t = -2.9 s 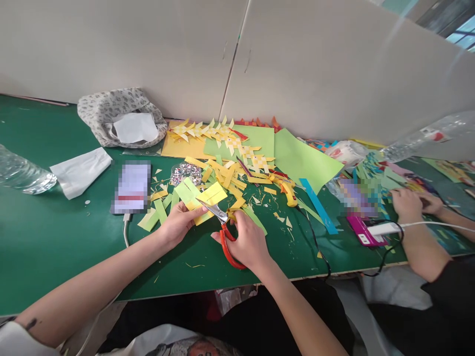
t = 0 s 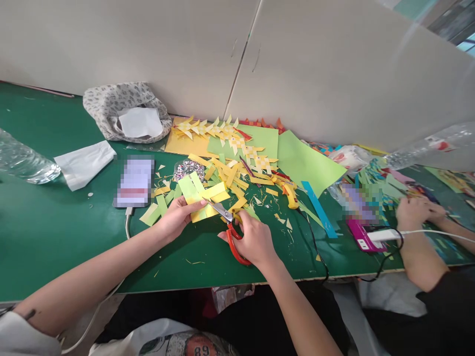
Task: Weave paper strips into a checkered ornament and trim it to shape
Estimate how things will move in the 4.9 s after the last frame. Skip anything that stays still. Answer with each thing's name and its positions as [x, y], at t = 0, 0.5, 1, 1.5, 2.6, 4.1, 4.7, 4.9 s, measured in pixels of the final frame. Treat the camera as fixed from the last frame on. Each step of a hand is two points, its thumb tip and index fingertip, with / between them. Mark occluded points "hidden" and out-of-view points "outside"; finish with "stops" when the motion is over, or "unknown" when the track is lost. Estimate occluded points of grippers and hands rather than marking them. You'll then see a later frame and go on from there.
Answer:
red and yellow scissors: [232, 222] [259, 210] [259, 214] [280, 209] [239, 215] [234, 222] stops
yellow and green woven paper ornament: [200, 198] [209, 210] [205, 206] [201, 197] [207, 199] [213, 206] stops
left hand: [207, 201]/[210, 198] [217, 214]/[217, 210] [212, 207]/[215, 207] [208, 202]/[207, 197] [208, 200]/[207, 197] [212, 213]/[212, 212] stops
right hand: [224, 230]/[236, 222] [235, 218]/[247, 215] [234, 217]/[249, 217] [257, 204]/[262, 201] [234, 219]/[246, 211] [227, 227]/[238, 214] [227, 229]/[237, 220] [227, 229]/[238, 222]

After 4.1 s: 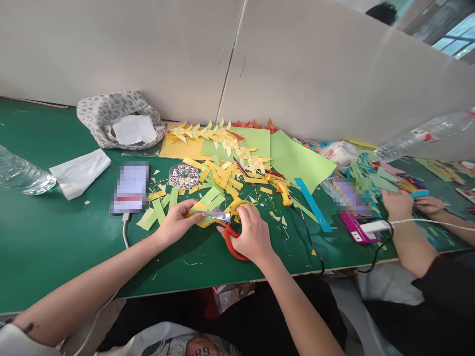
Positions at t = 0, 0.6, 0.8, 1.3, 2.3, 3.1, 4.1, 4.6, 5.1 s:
red and yellow scissors: [229, 222] [228, 223] [228, 224] [228, 224] [250, 204] [251, 207] [287, 205] [228, 221] [225, 222]
yellow and green woven paper ornament: [207, 207] [207, 209] [207, 209] [207, 209] [203, 203] [200, 211] [205, 219] [199, 214] [201, 217]
left hand: [207, 213]/[206, 213] [208, 214]/[206, 214] [207, 214]/[207, 215] [208, 214]/[206, 214] [206, 207]/[202, 199] [204, 210]/[205, 206] [209, 218]/[204, 207] [202, 202]/[198, 204] [205, 207]/[201, 209]
right hand: [222, 226]/[232, 214] [222, 229]/[232, 220] [222, 229]/[233, 221] [221, 231]/[235, 228] [241, 209]/[247, 210] [236, 211]/[243, 213] [265, 201]/[269, 206] [221, 226]/[235, 221] [217, 228]/[230, 220]

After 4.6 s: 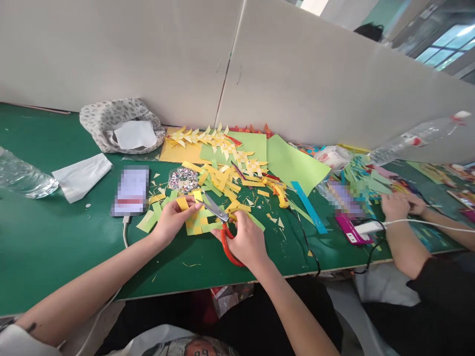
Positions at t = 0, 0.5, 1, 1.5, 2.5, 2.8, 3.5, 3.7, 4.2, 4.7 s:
red and yellow scissors: [226, 222] [223, 224] [223, 226] [223, 228] [232, 220] [243, 214] [219, 225] stops
yellow and green woven paper ornament: [197, 216] [199, 219] [198, 220] [197, 221] [201, 228] [210, 220] [205, 222] [205, 223] stops
left hand: [201, 204]/[197, 206] [204, 209]/[200, 211] [204, 209]/[200, 211] [204, 212]/[200, 213] [209, 219]/[207, 210] [204, 211]/[201, 208] stops
right hand: [219, 228]/[232, 223] [215, 230]/[228, 222] [215, 231]/[228, 231] [216, 231]/[229, 233] [220, 227]/[228, 222] [229, 218]/[237, 217] [212, 231]/[224, 225] [212, 231]/[224, 225] [213, 232]/[224, 224] [212, 231]/[227, 235]

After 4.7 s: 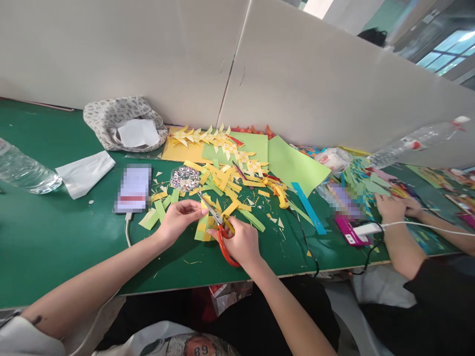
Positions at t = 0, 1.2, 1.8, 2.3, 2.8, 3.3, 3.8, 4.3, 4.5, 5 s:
red and yellow scissors: [221, 225] [247, 211] [243, 215] [223, 223] [223, 224] [226, 223] [223, 224] [224, 226] [223, 225] [227, 221]
yellow and green woven paper ornament: [206, 223] [222, 215] [213, 211] [211, 218] [211, 220] [211, 218] [209, 221] [209, 226] [210, 230] [202, 211]
left hand: [207, 211]/[203, 210] [214, 235]/[223, 233] [203, 205]/[200, 205] [206, 210]/[203, 211] [209, 215]/[206, 214] [204, 207]/[201, 210] [206, 211]/[205, 211] [208, 212]/[206, 214] [210, 215]/[208, 217] [203, 203]/[195, 197]
right hand: [213, 230]/[228, 233] [227, 220]/[237, 218] [229, 221]/[240, 220] [215, 228]/[227, 222] [215, 229]/[229, 229] [218, 228]/[231, 221] [215, 230]/[228, 222] [215, 231]/[231, 232] [216, 229]/[231, 230] [219, 224]/[234, 224]

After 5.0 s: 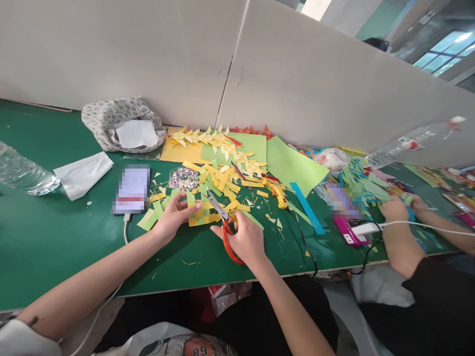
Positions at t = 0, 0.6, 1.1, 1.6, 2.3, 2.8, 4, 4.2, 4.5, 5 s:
red and yellow scissors: [226, 222] [224, 223] [222, 222] [222, 224] [222, 224] [236, 211] [234, 216] [238, 224] [234, 222] [225, 225]
yellow and green woven paper ornament: [200, 212] [198, 219] [199, 219] [199, 219] [200, 222] [199, 238] [202, 197] [188, 186] [186, 183] [192, 188]
left hand: [201, 204]/[193, 197] [205, 210]/[203, 209] [205, 208]/[204, 209] [205, 209]/[204, 210] [207, 212]/[205, 211] [213, 232]/[212, 228] [204, 213]/[197, 203] [196, 203]/[186, 192] [194, 201]/[184, 190] [199, 210]/[194, 194]
right hand: [218, 225]/[232, 224] [214, 228]/[229, 224] [214, 227]/[227, 223] [215, 227]/[227, 229] [213, 227]/[227, 233] [221, 220]/[228, 217] [215, 222]/[226, 221] [227, 228]/[236, 228] [226, 229]/[236, 225] [213, 234]/[226, 223]

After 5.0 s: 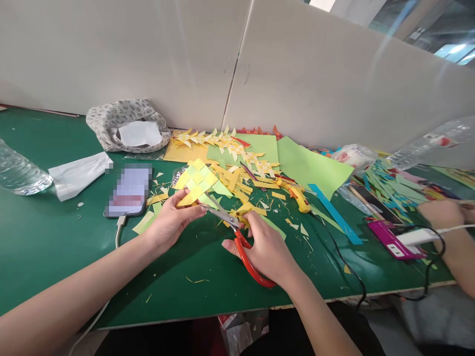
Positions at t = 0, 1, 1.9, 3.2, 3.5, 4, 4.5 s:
yellow and green woven paper ornament: [198, 183] [200, 183] [199, 183] [195, 183] [194, 184] [203, 190] [205, 190]
left hand: [206, 209]/[200, 191] [209, 210]/[202, 193] [209, 208]/[201, 193] [206, 204]/[193, 203] [206, 204]/[190, 204] [212, 212]/[200, 211] [213, 211]/[206, 210]
right hand: [225, 241]/[239, 228] [225, 241]/[239, 227] [225, 241]/[246, 238] [224, 242]/[247, 239] [225, 240]/[251, 241] [225, 245]/[246, 241] [222, 243]/[244, 241]

